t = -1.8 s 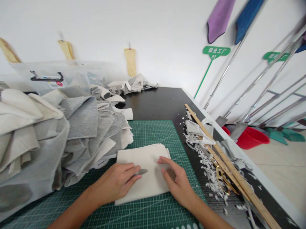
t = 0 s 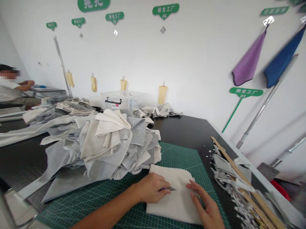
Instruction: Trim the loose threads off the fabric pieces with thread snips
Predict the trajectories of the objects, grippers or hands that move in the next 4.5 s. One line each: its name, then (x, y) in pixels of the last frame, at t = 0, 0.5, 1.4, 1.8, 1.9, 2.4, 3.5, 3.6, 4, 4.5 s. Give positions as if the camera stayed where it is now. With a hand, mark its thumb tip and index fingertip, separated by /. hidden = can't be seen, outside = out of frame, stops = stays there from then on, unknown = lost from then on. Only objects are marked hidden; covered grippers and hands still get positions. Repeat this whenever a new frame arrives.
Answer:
left hand: (170, 194)/(167, 194) (170, 192)/(168, 190) (171, 193)/(172, 191) (169, 191)/(170, 189) (170, 193)/(171, 190) (170, 193)/(171, 187) (169, 192)/(170, 190) stops
right hand: (192, 192)/(188, 184) (193, 190)/(190, 182) (194, 188)/(192, 179) stops

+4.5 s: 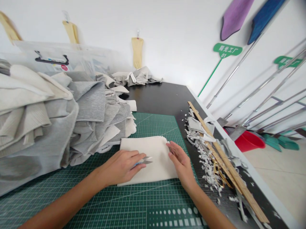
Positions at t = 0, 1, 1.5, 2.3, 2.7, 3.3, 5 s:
blue-handled thread snips: (143, 161) (144, 157) (142, 149) (143, 154) (144, 156) (142, 153) hidden
left hand: (144, 164)/(146, 158) (144, 161)/(145, 159) (142, 153)/(143, 149) (143, 157)/(143, 154) (143, 158)/(144, 156) (143, 158)/(144, 153) unknown
right hand: (169, 151)/(169, 144) (169, 152)/(169, 144) (169, 152)/(170, 142) (174, 150)/(175, 143) (176, 150)/(177, 143) (175, 150)/(176, 143) (164, 132)/(163, 135)

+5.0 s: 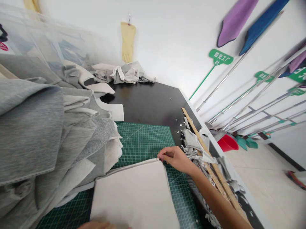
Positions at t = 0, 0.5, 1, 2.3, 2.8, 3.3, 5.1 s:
folded cream fabric piece: (134, 200) (136, 202) (143, 192) hidden hidden hidden hidden
right hand: (159, 155)/(158, 158) (138, 199)/(135, 159) (141, 198)/(142, 177) unknown

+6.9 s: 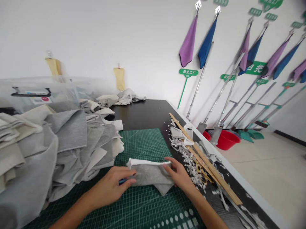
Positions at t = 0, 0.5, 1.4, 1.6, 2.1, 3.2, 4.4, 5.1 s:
blue-handled thread snips: (127, 179) (136, 177) (151, 171) (151, 171) (156, 170) (167, 170) (128, 175) (142, 181)
grey fabric piece with white edge: (150, 174) (151, 170) (160, 169) (156, 168) (154, 162) (156, 155) (160, 160) (156, 164)
left hand: (133, 180)/(138, 176) (139, 178)/(143, 174) (155, 174)/(157, 170) (153, 176)/(153, 176) (154, 174)/(157, 170) (165, 174)/(167, 168) (124, 178)/(131, 170) (140, 184)/(144, 180)
right hand: (163, 166)/(163, 160) (164, 166)/(163, 160) (166, 165)/(163, 161) (166, 165)/(163, 161) (165, 164)/(164, 160) (172, 159)/(166, 161) stops

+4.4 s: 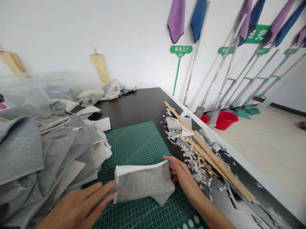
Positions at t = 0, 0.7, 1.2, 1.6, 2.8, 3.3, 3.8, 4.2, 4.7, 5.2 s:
blue-handled thread snips: (113, 190) (131, 197) (141, 189) (126, 189) (145, 180) (155, 181) (127, 193) (141, 188) (157, 179) (161, 182)
left hand: (108, 196)/(117, 183) (126, 204)/(134, 194) (139, 196)/(144, 185) (124, 197)/(130, 186) (143, 186)/(146, 180) (154, 187)/(155, 180) (128, 200)/(134, 183) (136, 194)/(146, 180) (156, 182)/(157, 177) (160, 188)/(162, 180)

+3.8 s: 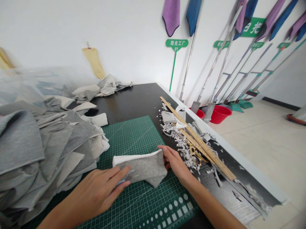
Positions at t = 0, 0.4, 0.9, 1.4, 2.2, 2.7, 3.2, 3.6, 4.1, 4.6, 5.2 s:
blue-handled thread snips: (124, 177) (137, 173) (151, 165) (155, 166) (151, 165) (151, 166) (127, 177) (113, 194) (110, 182) (117, 177) (141, 169)
left hand: (125, 182)/(131, 169) (132, 177)/(141, 165) (150, 167)/(152, 163) (153, 171)/(155, 165) (149, 168)/(152, 163) (149, 168)/(152, 164) (123, 181)/(131, 170) (107, 200)/(120, 185) (111, 185)/(117, 173) (115, 181)/(123, 168) (139, 173)/(141, 168)

